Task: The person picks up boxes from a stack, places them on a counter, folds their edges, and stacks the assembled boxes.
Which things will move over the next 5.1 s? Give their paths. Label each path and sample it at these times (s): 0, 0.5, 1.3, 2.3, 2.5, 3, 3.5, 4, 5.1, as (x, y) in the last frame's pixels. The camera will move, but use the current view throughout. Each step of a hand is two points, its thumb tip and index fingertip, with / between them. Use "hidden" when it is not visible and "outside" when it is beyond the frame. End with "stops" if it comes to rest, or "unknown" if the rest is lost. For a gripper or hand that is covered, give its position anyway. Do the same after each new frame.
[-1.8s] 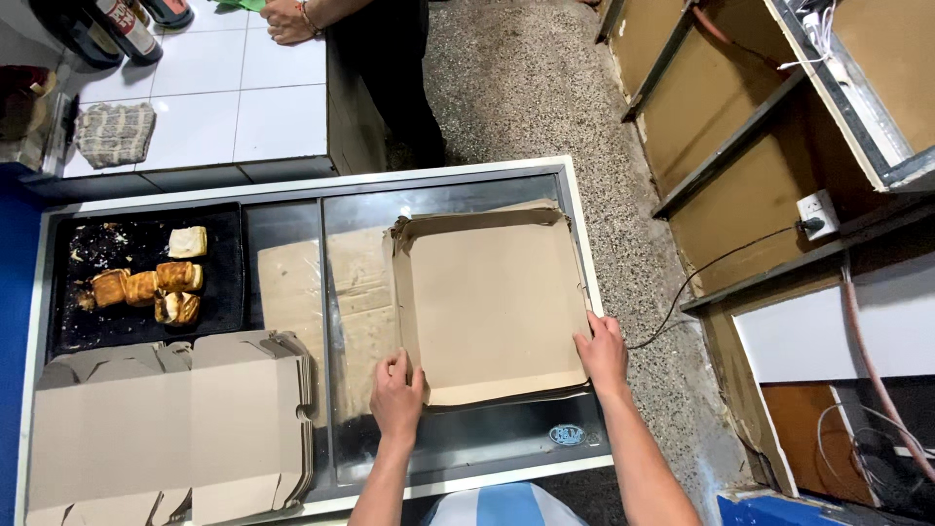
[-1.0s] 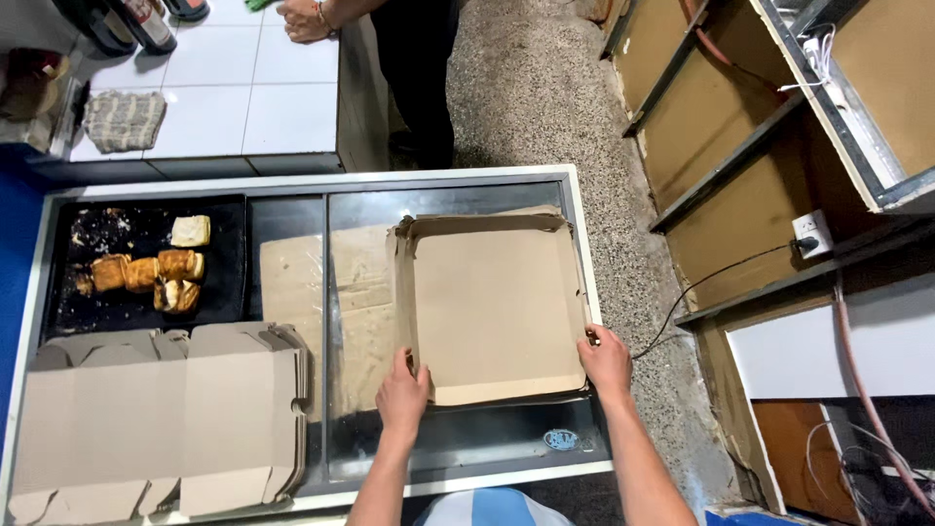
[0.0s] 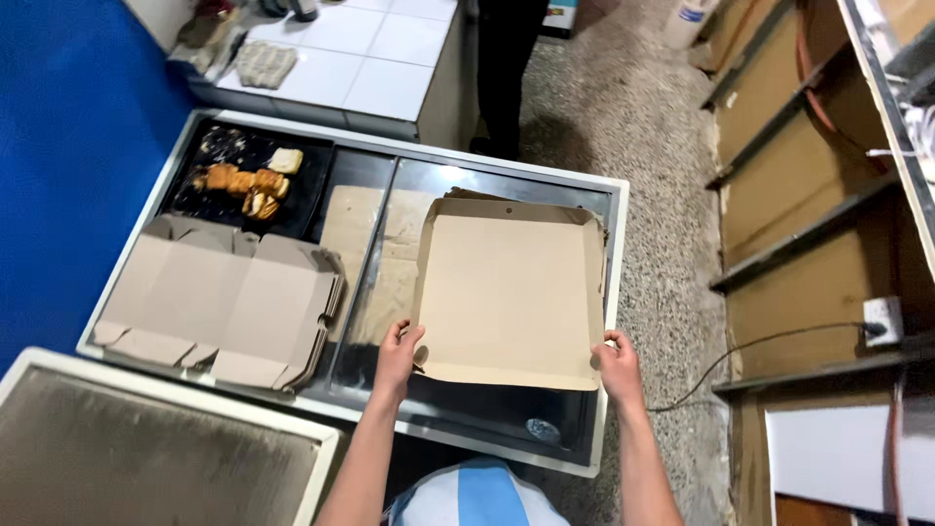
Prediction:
light brown cardboard pizza box lid: (510, 295) (450, 339) outside outside outside outside outside outside outside
left hand: (420, 328)/(414, 321) (374, 412)/(364, 406) outside outside outside outside outside outside outside
right hand: (595, 348)/(597, 339) (551, 362)/(551, 352) (283, 505)/(280, 488) outside outside outside outside outside outside

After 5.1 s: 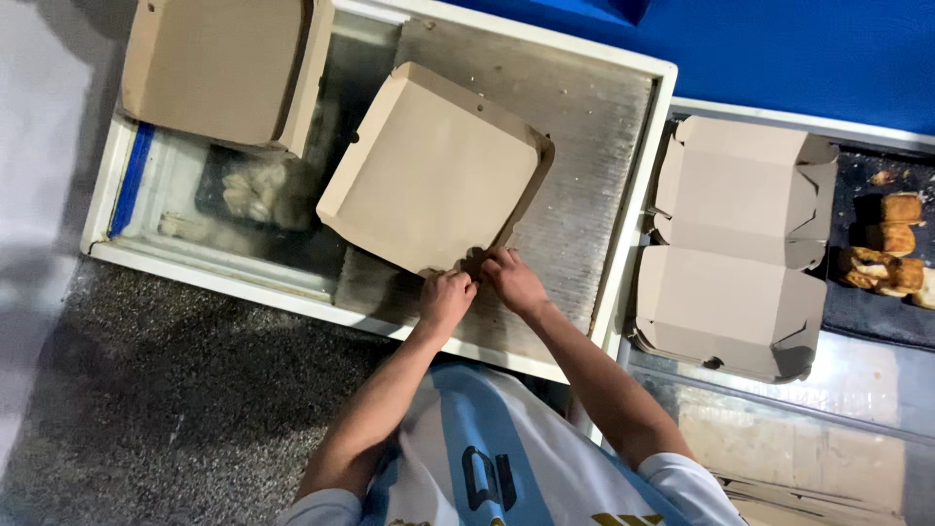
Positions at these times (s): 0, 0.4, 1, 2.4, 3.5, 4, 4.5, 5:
light brown cardboard pizza box lid: (435, 172) (433, 175) (444, 184) (488, 205) (495, 197) (490, 195) (499, 209) (503, 232)
left hand: (475, 283)/(465, 288) (472, 285)/(465, 283) (454, 289)/(451, 287) (435, 310)/(428, 301) (439, 308)/(430, 307) (446, 306)/(444, 297) (408, 256)/(423, 236) (405, 265)/(415, 261)
right hand: (483, 276)/(485, 270) (485, 280)/(486, 273) (503, 280)/(500, 272) (449, 316)/(454, 307) (459, 303)/(464, 301) (465, 304)/(467, 296) (482, 323)/(484, 317) (465, 311)/(467, 296)

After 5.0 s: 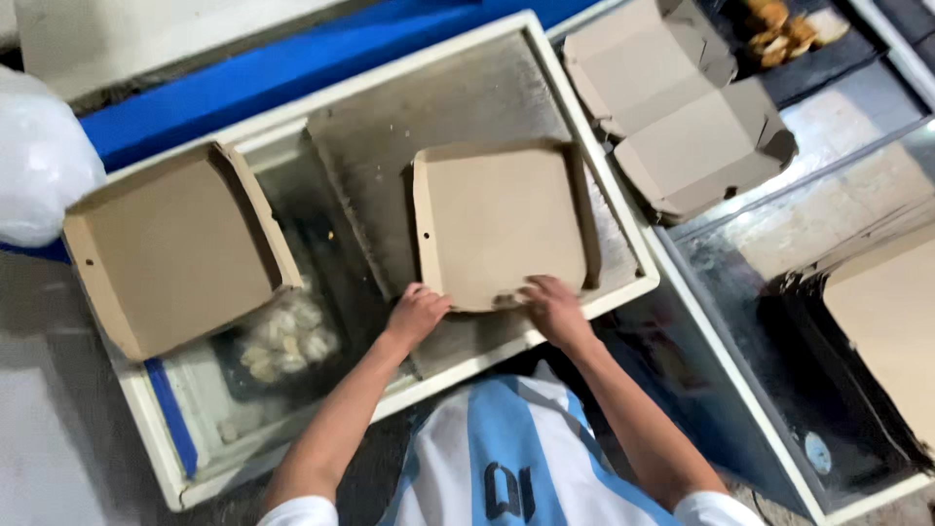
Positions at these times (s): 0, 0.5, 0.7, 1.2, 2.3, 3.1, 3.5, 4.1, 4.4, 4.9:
light brown cardboard pizza box lid: (504, 225) (524, 222) (523, 221) (526, 220) (526, 217) (530, 219) (529, 216) (526, 225) (516, 219) (484, 230)
left hand: (447, 311)/(452, 302) (465, 325)/(462, 319) (475, 315)/(468, 313) (481, 307)/(474, 307) (474, 306)/(469, 312) (489, 314)/(482, 312) (493, 305)/(492, 306) (473, 316)/(472, 287) (455, 278)/(459, 277) (491, 304)/(492, 304)
right hand: (526, 304)/(518, 292) (498, 311)/(492, 307) (496, 309)/(495, 302) (497, 307)/(495, 303) (500, 305)/(496, 299) (503, 305)/(498, 298) (502, 307)/(498, 300) (506, 319)/(503, 317) (525, 315)/(523, 315) (518, 308)/(514, 296)

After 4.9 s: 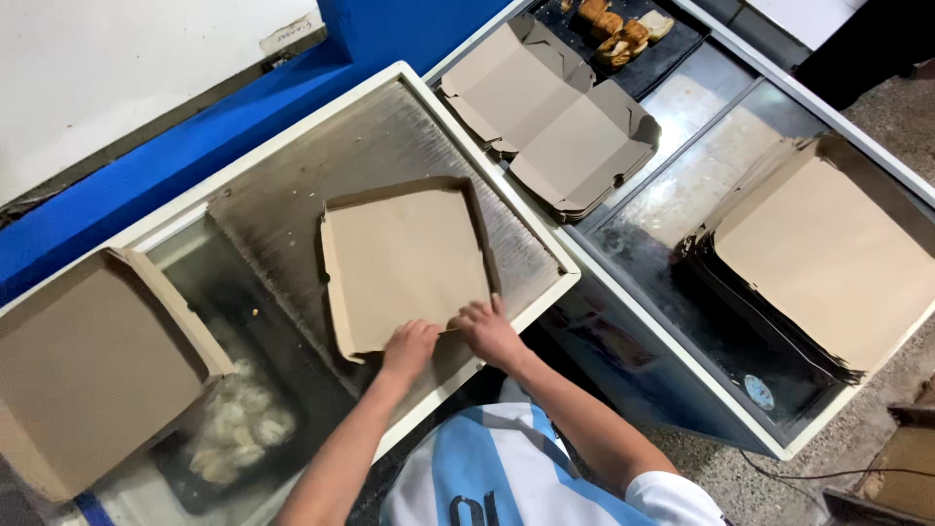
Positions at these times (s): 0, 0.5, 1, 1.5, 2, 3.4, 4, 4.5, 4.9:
light brown cardboard pizza box lid: (408, 267) (420, 258) (411, 253) (415, 252) (418, 250) (422, 275) (321, 323) (138, 385) (17, 388)
left hand: (433, 335)/(435, 335) (381, 360)/(378, 346) (371, 346)/(366, 349) (368, 339)/(362, 341) (374, 341)/(366, 341) (373, 328)/(344, 332) (267, 426)/(260, 434) outside outside
right hand: (458, 333)/(452, 322) (472, 322)/(465, 319) (433, 337)/(430, 330) (430, 330)/(431, 329) (430, 328)/(431, 328) (499, 294)/(510, 289) (439, 310)/(426, 296) (306, 361)/(286, 335) (214, 341)/(183, 301)

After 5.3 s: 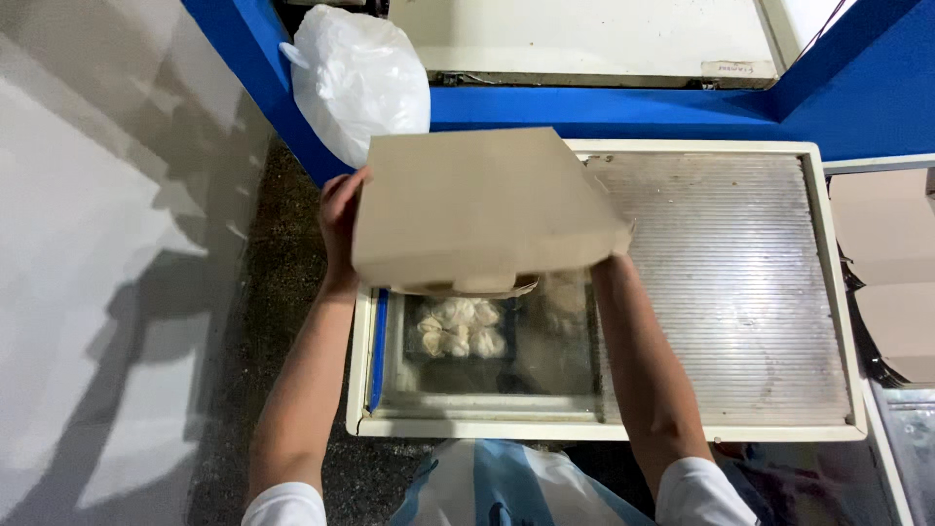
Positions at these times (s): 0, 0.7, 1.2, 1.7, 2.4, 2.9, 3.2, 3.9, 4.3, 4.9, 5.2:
light brown cardboard pizza box lid: (482, 207) (469, 207) (466, 216) (472, 234) stops
left hand: (357, 190)/(368, 167) (386, 208)/(382, 193) (399, 221)/(386, 206) (413, 243)/(392, 225) (401, 222)/(399, 231) (409, 221)/(393, 224) (405, 220)/(392, 223) (401, 222)/(389, 226) (387, 252)/(378, 272) (395, 285)/(389, 295) (396, 287)/(389, 299)
right hand: (577, 219)/(578, 195) (551, 202)/(556, 184) (529, 214)/(544, 200) (536, 223)/(548, 208) (530, 217)/(549, 210) (540, 214)/(553, 200) (541, 222)/(544, 218) (535, 215)/(543, 216) (542, 255)/(551, 268) (539, 283)/(543, 291) (538, 276)/(544, 286)

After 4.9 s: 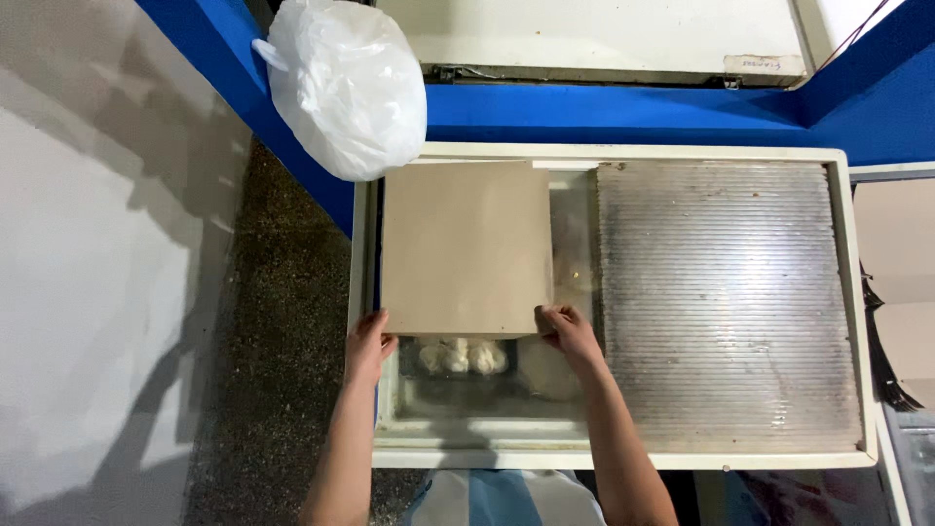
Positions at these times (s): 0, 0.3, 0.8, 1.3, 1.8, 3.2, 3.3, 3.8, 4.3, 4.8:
light brown cardboard pizza box lid: (466, 248) (465, 250) (457, 242) (459, 231) (460, 234) hidden hidden hidden hidden hidden
left hand: (389, 308)/(382, 315) (390, 308)/(382, 317) (375, 294)/(371, 295) (376, 278)/(374, 277) (369, 301)/(366, 297) outside outside outside outside outside
right hand: (543, 306)/(547, 312) (542, 302)/(548, 308) (530, 289)/(535, 280) (535, 280)/(538, 268) (548, 306)/(553, 295) outside outside outside outside outside

